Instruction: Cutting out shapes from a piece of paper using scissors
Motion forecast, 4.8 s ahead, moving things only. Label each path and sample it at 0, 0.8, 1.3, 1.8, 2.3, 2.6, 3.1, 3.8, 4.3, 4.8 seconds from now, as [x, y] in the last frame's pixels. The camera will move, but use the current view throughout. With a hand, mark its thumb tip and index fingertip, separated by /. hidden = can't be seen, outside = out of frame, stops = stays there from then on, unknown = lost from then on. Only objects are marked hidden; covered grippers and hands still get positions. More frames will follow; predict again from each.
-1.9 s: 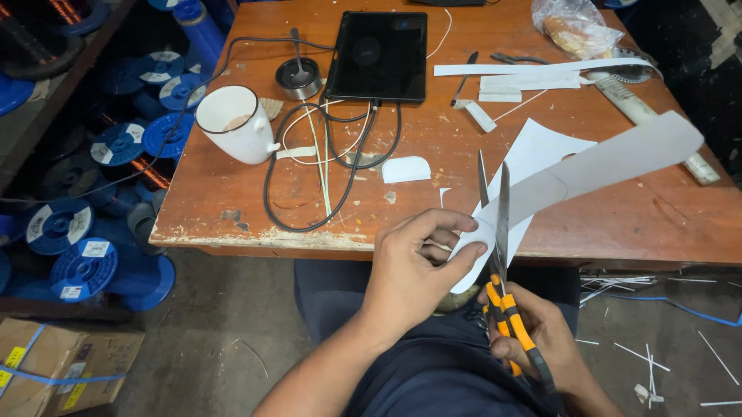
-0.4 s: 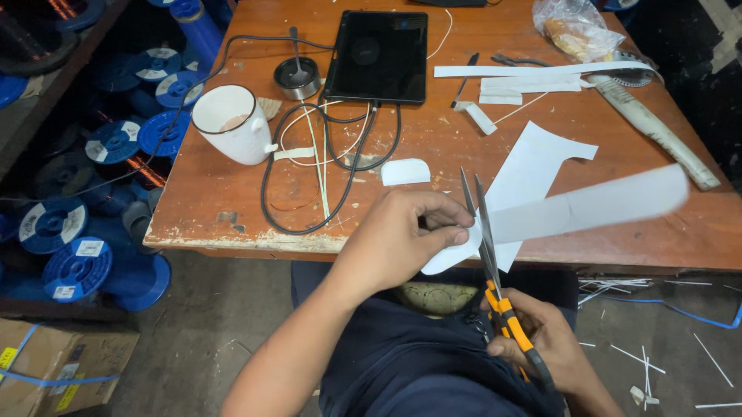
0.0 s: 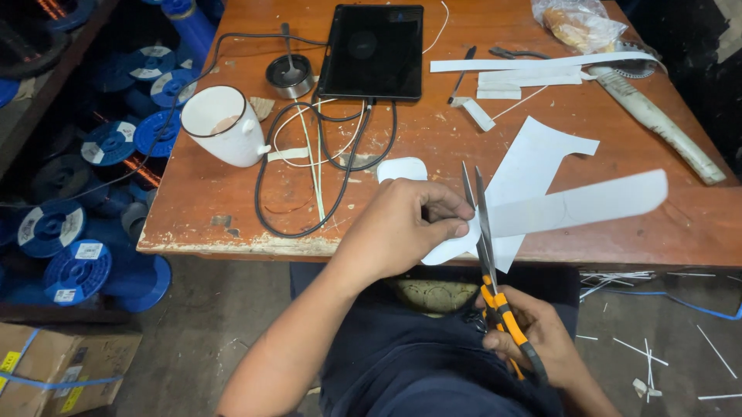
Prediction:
orange and black scissors: [490, 281] [475, 279] [611, 290] [588, 298] [567, 263] [552, 269] [522, 290] [516, 283] stops
white paper strip: [556, 211] [515, 240] [527, 239] [534, 145] [514, 234] [480, 255] [455, 239] [456, 246] [455, 246] [454, 235]
rounded white paper cutout: hidden [434, 224] [458, 197] [481, 172] [465, 242] [474, 277] [464, 263] [465, 268] [463, 266] [461, 259]
left hand: [465, 229]/[470, 222] [446, 213]/[449, 195] [490, 210]/[491, 207] [522, 191]/[503, 185] [510, 240]/[493, 234] [534, 269]/[509, 296] [511, 239]/[499, 247] [514, 238]/[497, 235] [512, 237]/[491, 229] [511, 234]/[496, 236]
right hand: [478, 337]/[477, 309] [473, 322]/[464, 299] [612, 364]/[566, 303] [576, 365]/[548, 307] [528, 323]/[537, 297] [519, 322]/[519, 291] [511, 375]/[494, 289] [492, 344]/[492, 298] stops

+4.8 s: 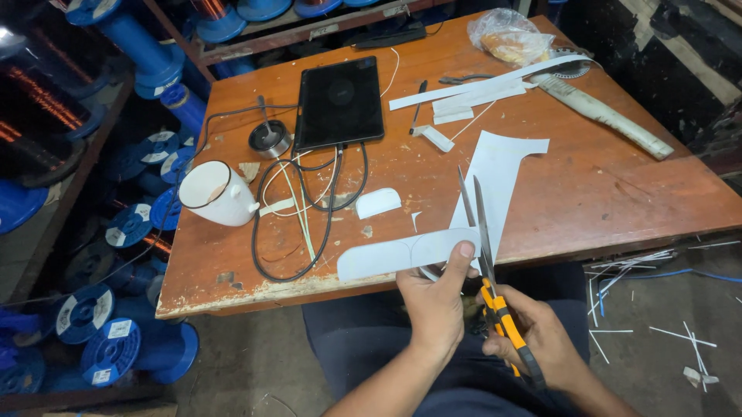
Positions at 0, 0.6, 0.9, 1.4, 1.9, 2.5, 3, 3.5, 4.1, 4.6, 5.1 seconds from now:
orange and black scissors: [489, 285] [490, 286] [492, 289] [493, 292] [493, 294] [490, 295] [485, 299] [483, 300] [489, 309] [479, 297] [478, 297]
white paper strip: [408, 254] [401, 235] [399, 231] [400, 224] [399, 213] [409, 214] [408, 205] [411, 216] [409, 229] [438, 245] [440, 242]
rounded white paper cutout: [428, 273] [419, 266] [415, 264] [412, 263] [409, 264] [399, 256] [395, 252] [393, 255] [378, 291] [408, 310] [413, 312]
left hand: [466, 243]/[455, 247] [459, 240]/[444, 254] [457, 243]/[440, 245] [453, 244]/[435, 247] [449, 247]/[420, 250] [441, 245]/[417, 246] [438, 248]/[418, 229] [436, 249]/[417, 227] [405, 280]/[418, 257] [424, 300]/[447, 265] [432, 304]/[449, 265]
right hand: [480, 345]/[478, 303] [484, 348]/[481, 308] [486, 347]/[481, 310] [485, 350]/[482, 314] [486, 351]/[484, 317] [488, 352]/[483, 315] [481, 353]/[475, 322] [475, 353]/[474, 326] [499, 380]/[473, 323] [478, 378]/[464, 302] [481, 383]/[467, 320]

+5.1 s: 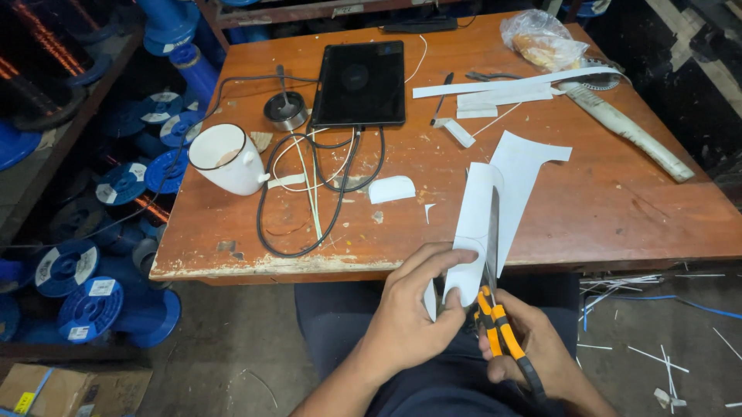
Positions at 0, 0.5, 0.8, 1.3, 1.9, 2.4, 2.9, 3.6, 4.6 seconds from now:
white paper strip: [473, 232] [474, 233] [473, 235] [479, 237] [485, 235] [489, 241] [495, 243] [496, 231] [493, 237]
rounded white paper cutout: [430, 300] [425, 298] [420, 294] [420, 289] [422, 282] [420, 278] [426, 272] [435, 268] [430, 260]
left hand: [451, 294]/[473, 258] [448, 291]/[470, 254] [441, 290]/[469, 255] [435, 288]/[467, 257] [429, 288]/[468, 258] [427, 286]/[464, 262] [433, 280]/[467, 260] [443, 278]/[473, 253] [435, 271]/[467, 251]
right hand: [485, 379]/[474, 316] [481, 360]/[475, 322] [486, 360]/[473, 310] [484, 360]/[481, 318] [486, 359]/[482, 317] [491, 361]/[487, 317] [490, 358]/[488, 316] [489, 361]/[478, 312] [484, 345]/[478, 308]

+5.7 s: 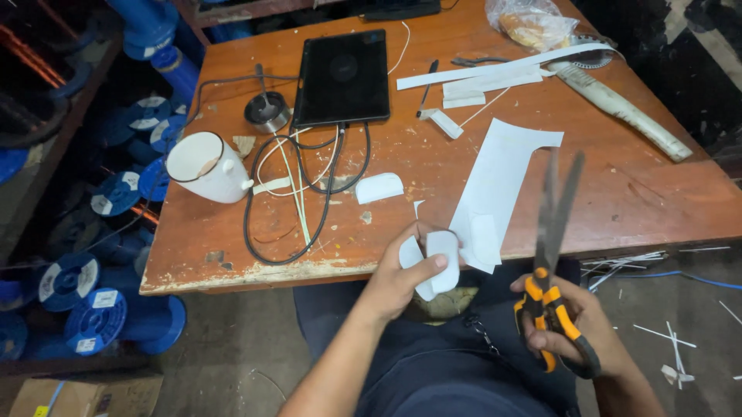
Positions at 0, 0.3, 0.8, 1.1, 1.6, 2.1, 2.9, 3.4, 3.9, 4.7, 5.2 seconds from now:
orange and black scissors: [544, 276] [557, 271] [547, 278] [539, 279] [530, 285] [535, 284] [527, 287] [524, 289] [523, 289] [570, 294] [598, 248]
white paper strip: [483, 239] [483, 239] [483, 239] [483, 239] [483, 239] [483, 239] [483, 239] [483, 239] [483, 239] [480, 236] [496, 307]
rounded white paper cutout: [410, 257] [407, 249] [404, 258] [399, 254] [397, 219] [396, 189] [386, 186] stops
rounded white paper cutout: [443, 259] [422, 260] [432, 271] [431, 267] [368, 214] [378, 195] [384, 202] [386, 199] [388, 191] stops
left hand: [451, 257]/[443, 246] [429, 262]/[421, 228] [446, 251]/[453, 240] [427, 239]/[429, 234] [339, 181]/[356, 194] [369, 187]/[364, 169] [374, 183]/[374, 180] [370, 179]/[369, 181] [385, 203]/[386, 179] [486, 249]/[477, 208] [506, 307]/[507, 237]
right hand: [530, 342]/[514, 289] [536, 329]/[527, 285] [526, 334]/[519, 292] [518, 334]/[513, 291] [513, 338]/[506, 299] [519, 334]/[512, 298] [514, 336]/[506, 301] [512, 338]/[505, 301] [511, 337]/[505, 303] [561, 358]/[534, 290] [523, 298]/[545, 247]

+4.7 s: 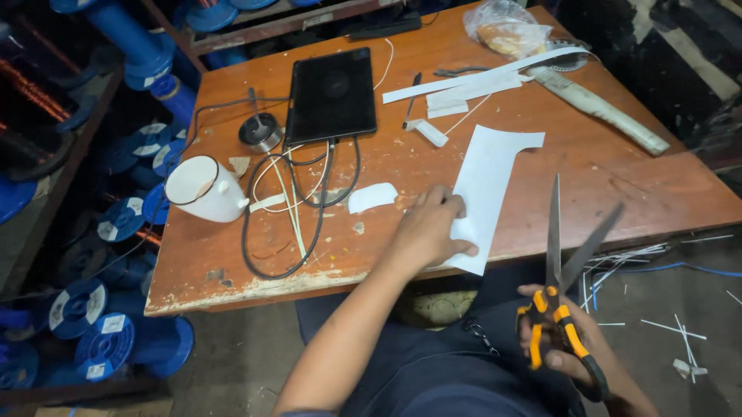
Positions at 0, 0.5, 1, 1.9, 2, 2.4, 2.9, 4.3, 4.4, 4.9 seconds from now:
orange and black scissors: [554, 292] [573, 245] [546, 259] [456, 307] [455, 307] [455, 307] [452, 311] [457, 324] stops
white paper strip: [466, 241] [478, 308] [443, 290] [413, 286] [415, 286] [414, 287] [409, 288] [399, 287] stops
left hand: [474, 253]/[463, 214] [489, 308]/[486, 240] [450, 296]/[446, 279] [436, 278]/[433, 282] [436, 278]/[431, 285] [435, 279]/[429, 287] [428, 279]/[428, 284] [421, 290]/[417, 289] [421, 291]/[415, 290] [418, 290]/[390, 312]
right hand: [548, 355]/[522, 290] [507, 298]/[525, 247] [477, 293]/[500, 259] [454, 386]/[442, 308] [452, 386]/[439, 309] [448, 378]/[442, 323] [446, 375]/[436, 324] [455, 388]/[445, 337] stops

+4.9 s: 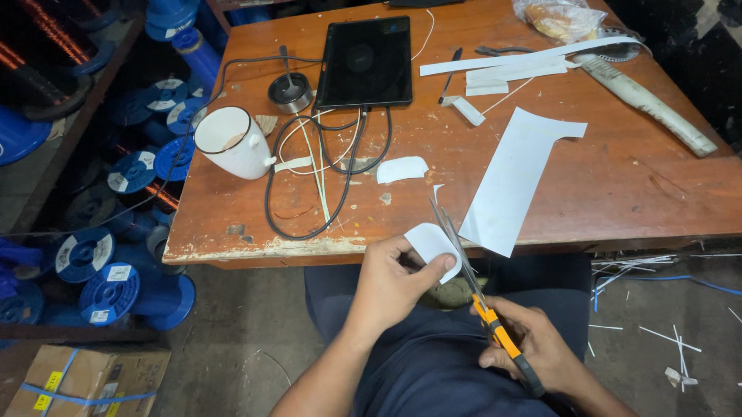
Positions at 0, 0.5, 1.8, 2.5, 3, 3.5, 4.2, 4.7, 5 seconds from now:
orange and black scissors: [481, 301] [484, 295] [605, 281] [634, 271] [619, 186] [545, 295] [533, 308] [519, 311] [509, 323]
large notched white paper sheet: [510, 176] [510, 176] [520, 214] [529, 251] [514, 270] [459, 209] [438, 212] [410, 176] [399, 155]
left hand: [451, 258]/[421, 276] [450, 254]/[442, 256] [419, 211]/[424, 214] [399, 270]/[389, 261] [493, 316]/[477, 250] [454, 249]/[398, 206] [449, 247]/[419, 213] [432, 223]/[413, 186] [451, 234]/[400, 165]
right hand: [474, 358]/[469, 311] [477, 359]/[474, 307] [578, 336]/[567, 282] [584, 299]/[566, 279] [550, 237]/[578, 231] [538, 360]/[528, 287] [530, 377]/[507, 310] [519, 374]/[506, 313] [509, 391]/[496, 319]

